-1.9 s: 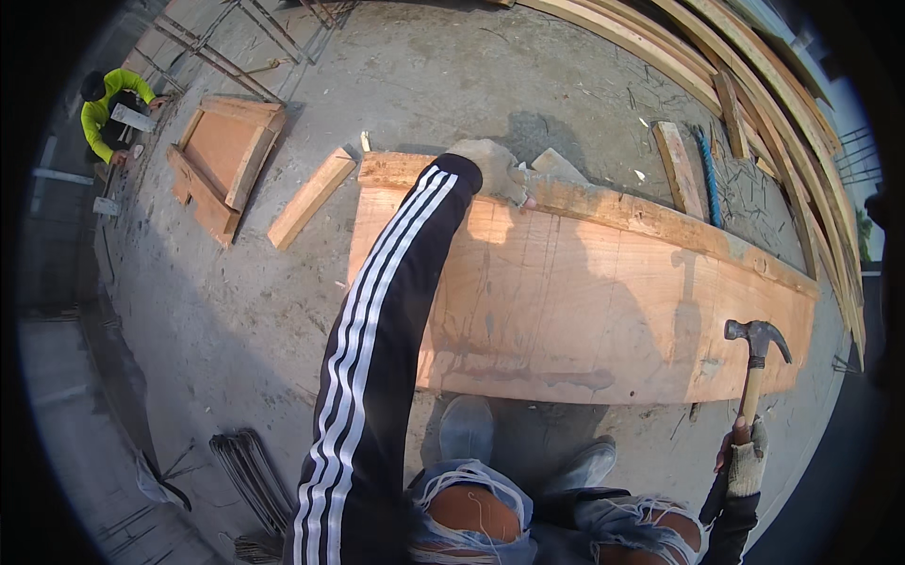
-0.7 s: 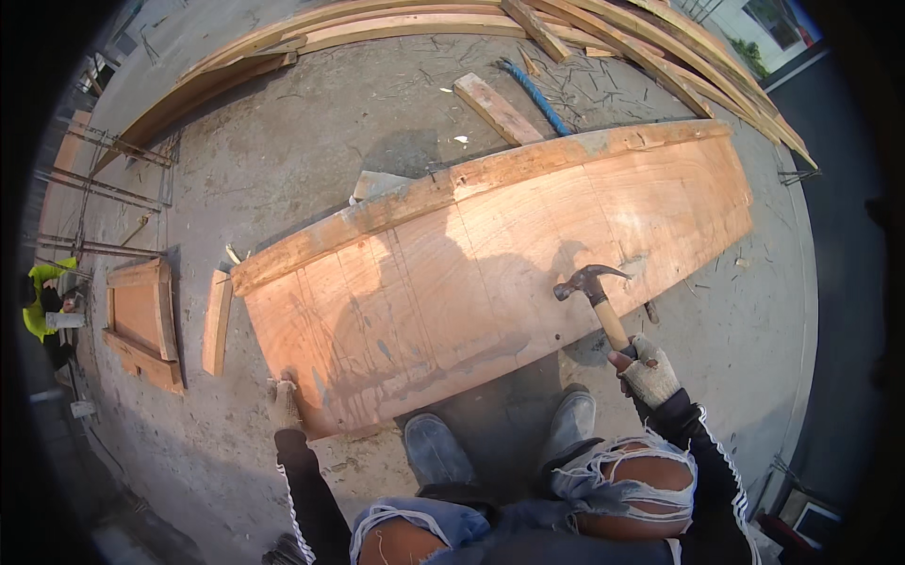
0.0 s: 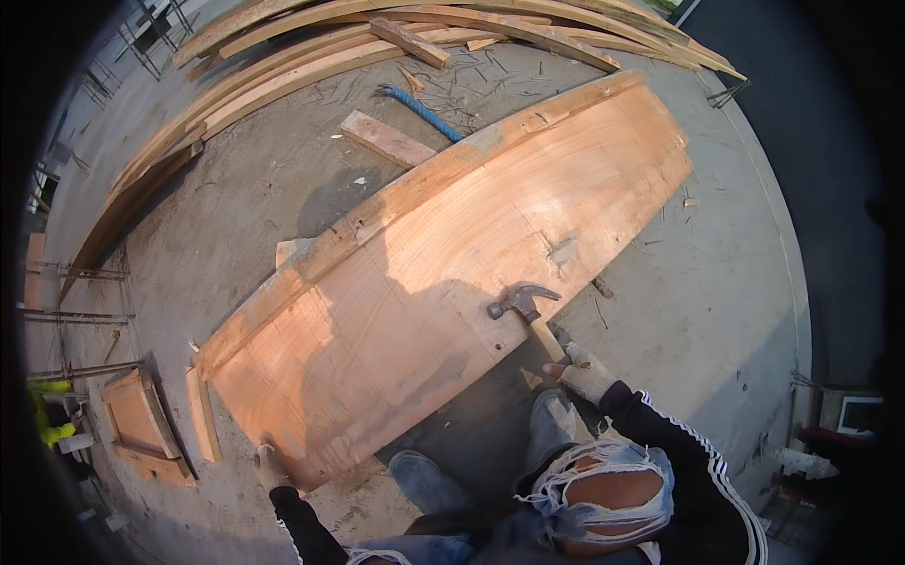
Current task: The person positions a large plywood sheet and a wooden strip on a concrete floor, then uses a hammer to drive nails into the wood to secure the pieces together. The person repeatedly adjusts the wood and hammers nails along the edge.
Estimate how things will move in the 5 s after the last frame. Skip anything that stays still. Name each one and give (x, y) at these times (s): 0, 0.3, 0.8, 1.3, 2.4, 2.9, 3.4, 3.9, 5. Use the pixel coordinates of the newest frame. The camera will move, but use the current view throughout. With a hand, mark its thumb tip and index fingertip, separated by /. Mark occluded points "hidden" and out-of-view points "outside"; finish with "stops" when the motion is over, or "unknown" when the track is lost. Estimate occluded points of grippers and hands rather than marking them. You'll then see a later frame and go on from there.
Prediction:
large plywood panel with wooden edge strip: (460, 275) (454, 283) (444, 283) (439, 286) (457, 296) (499, 287) (468, 305) (458, 304) (441, 310)
claw hammer: (544, 336) (545, 338) (545, 338) (555, 334) (602, 403) stops
blue rebar crowbar: (427, 116) (427, 116) (427, 116) (427, 116) (427, 116) (561, 290) (569, 348) (563, 323) (588, 385)
left hand: (259, 446)/(267, 443) (262, 441)/(265, 438) (265, 427)/(248, 430) (287, 439)/(261, 431) (414, 421)/(430, 388) (396, 429)/(414, 388) (382, 425)/(401, 385) (311, 383)/(327, 334) (378, 404)/(382, 389)
right hand: (549, 370)/(559, 367) (546, 371)/(561, 360) (546, 370)/(561, 357) (558, 369)/(569, 359) (584, 302)/(594, 281) (563, 320)/(568, 302) (590, 401)/(603, 391) (579, 355)/(578, 350) (605, 456)/(612, 453)

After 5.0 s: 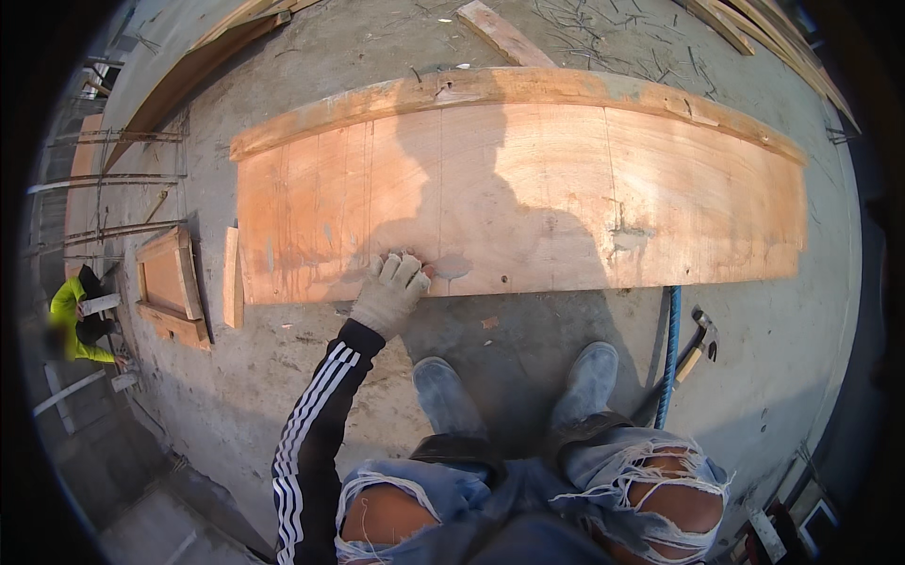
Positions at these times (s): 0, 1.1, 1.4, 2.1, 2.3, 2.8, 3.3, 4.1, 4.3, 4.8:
large plywood panel with wooden edge strip: (523, 195) (563, 187) (534, 192) (509, 38) (509, 37) (512, 176) (520, 179) (580, 188) stops
blue rebar crowbar: (672, 346) (669, 337) (668, 335) (718, 371) (718, 371) (718, 371) (718, 371) (718, 371) (716, 355) (721, 397)
short wooden block: (412, 132) (412, 132) (412, 132) (412, 132) (412, 132) (547, 304) (689, 283) (480, 107) (481, 101) (478, 109)
left hand: (417, 292)/(426, 274) (454, 299)/(457, 250) (457, 296)/(480, 252) (417, 23)/outside (411, 16)/outside (440, 254)/(449, 243) (456, 285)/(461, 275) (467, 183)/(432, 157) (521, 163)/(467, 116) (562, 295)/(590, 267)
right hand: (650, 447)/(658, 446) (645, 400)/(663, 395) (651, 399)/(661, 389) (580, 277)/(586, 245) (461, 179)/(464, 137) (590, 340)/(594, 298) (724, 349)/(732, 298) (695, 405)/(717, 395) (698, 416)/(715, 404) (704, 491)/(708, 492)

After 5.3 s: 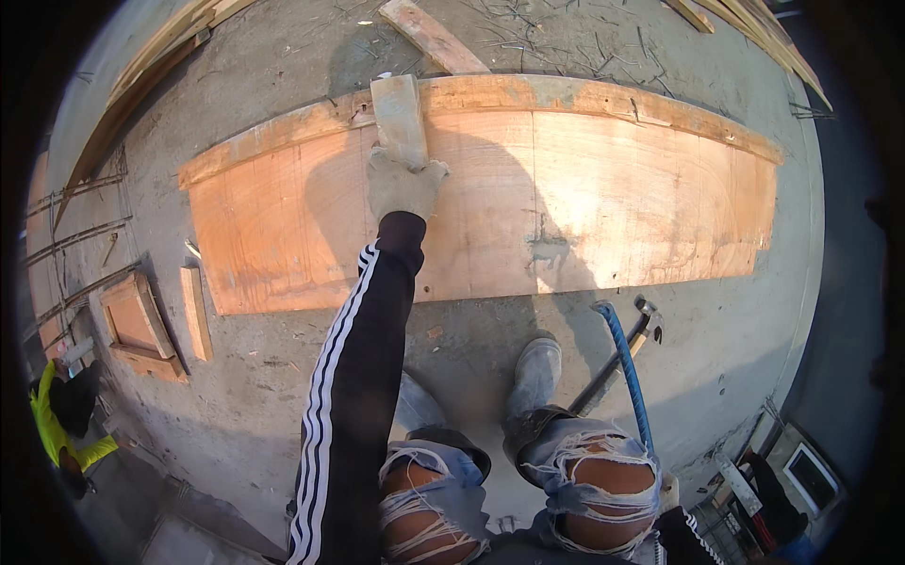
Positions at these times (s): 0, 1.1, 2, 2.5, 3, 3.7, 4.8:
blue rebar crowbar: (633, 388) hidden outside outside outside (550, 76) (540, 148)
short wooden block: (400, 127) (391, 216) (416, 112) (414, 108) (416, 105) (419, 122) (406, 143)
left hand: (434, 167)/(397, 158) (399, 292)/(363, 265) (425, 149)/(387, 137) (426, 146)/(384, 135) (428, 143)/(385, 135) (434, 164)/(391, 154) (334, 147)/(348, 141)

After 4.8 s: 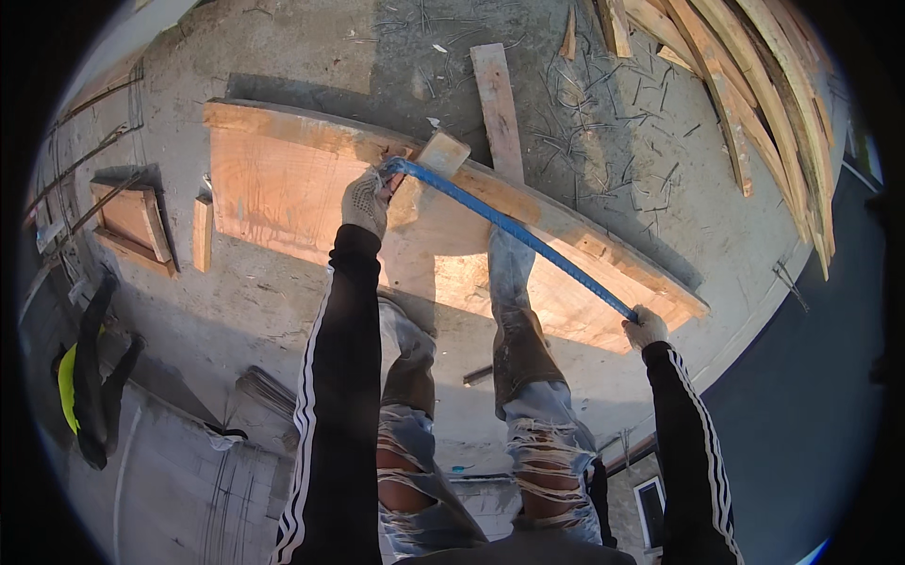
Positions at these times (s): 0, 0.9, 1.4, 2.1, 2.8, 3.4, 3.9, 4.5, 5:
blue rebar crowbar: (520, 233) (542, 307) (611, 388) (586, 424) (542, 444) (514, 444) (517, 434) (528, 496) (553, 481)
short wooden block: (427, 177) (427, 177) (419, 191) (301, 479) (302, 500) (320, 528) (316, 491) (297, 468) (451, 493)
left hand: (372, 170)/(384, 165) (416, 143)/(379, 135) (400, 238)/(376, 205) (319, 505)/(293, 484) (308, 514)/(306, 506) (323, 541)/(311, 525) (316, 504)/(309, 493) (302, 479)/(290, 462) (445, 508)/(429, 498)
right hand: (625, 323)/(632, 323) (601, 440)/(606, 441) (579, 515)/(586, 509) (560, 506)/(565, 501) (509, 505)/(510, 499) (490, 500)/(489, 498) (476, 492)/(478, 487) (527, 472)/(524, 463) (591, 452)/(584, 448)

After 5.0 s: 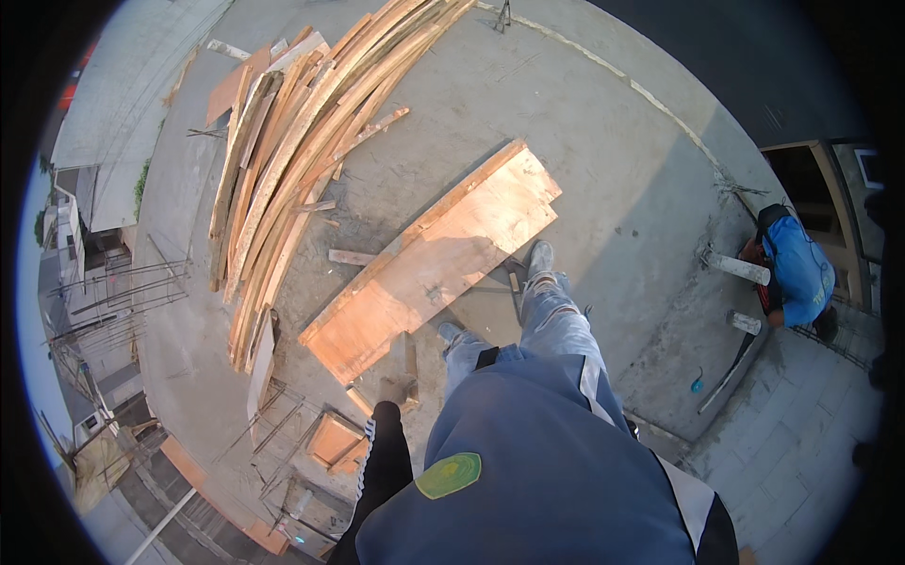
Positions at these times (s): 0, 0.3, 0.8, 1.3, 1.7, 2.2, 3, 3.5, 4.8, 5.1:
blue rebar crowbar: (585, 315) (604, 298) (591, 225) (518, 178) (487, 176) (485, 178) (513, 151) (519, 151) (471, 193) (467, 192)
short wooden block: (407, 367) (403, 318) (369, 192) (414, 49) (495, 110) (512, 151) (516, 151) (515, 150) (499, 162) (500, 160)
left hand: (413, 377)/(410, 379) (410, 336)/(391, 342) (373, 208)/(366, 214) (396, 67)/(387, 58) (472, 111)/(481, 101) (490, 149)/(502, 144) (493, 154)/(503, 151) (493, 155)/(502, 152) (478, 149)/(496, 144) (477, 151)/(494, 147)
right hand: (529, 275)/(535, 278) (613, 328)/(616, 332) (582, 286)/(582, 294) (466, 229)/(463, 231) (423, 201)/(417, 221) (446, 173)/(453, 185) (503, 121)/(514, 130) (516, 118)/(525, 132) (425, 239)/(429, 245) (413, 229)/(418, 238)

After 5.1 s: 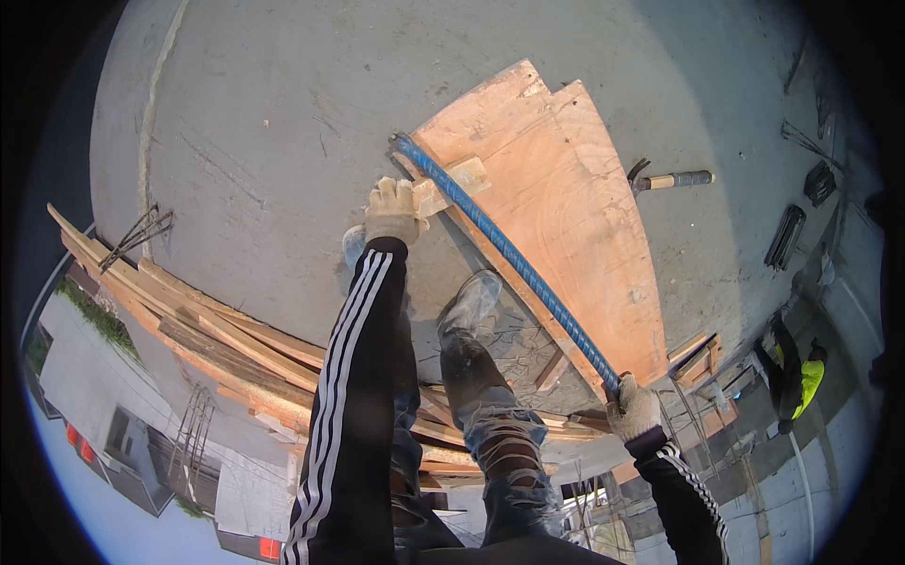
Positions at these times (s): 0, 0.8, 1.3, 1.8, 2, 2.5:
blue rebar crowbar: (516, 261) (509, 275) (556, 375) (538, 444) (513, 467) outside
short wooden block: (445, 189) (438, 197) (286, 341) (252, 426) (211, 427) hidden
left hand: (425, 231)/(414, 197) (430, 243)/(401, 216) (316, 377)/(281, 368) (282, 447)/(255, 438) (210, 415)/(231, 386) (147, 389)/(162, 363)
right hand: (606, 413)/(615, 398) (551, 409)/(556, 410) (602, 507)/(611, 509) outside outside outside

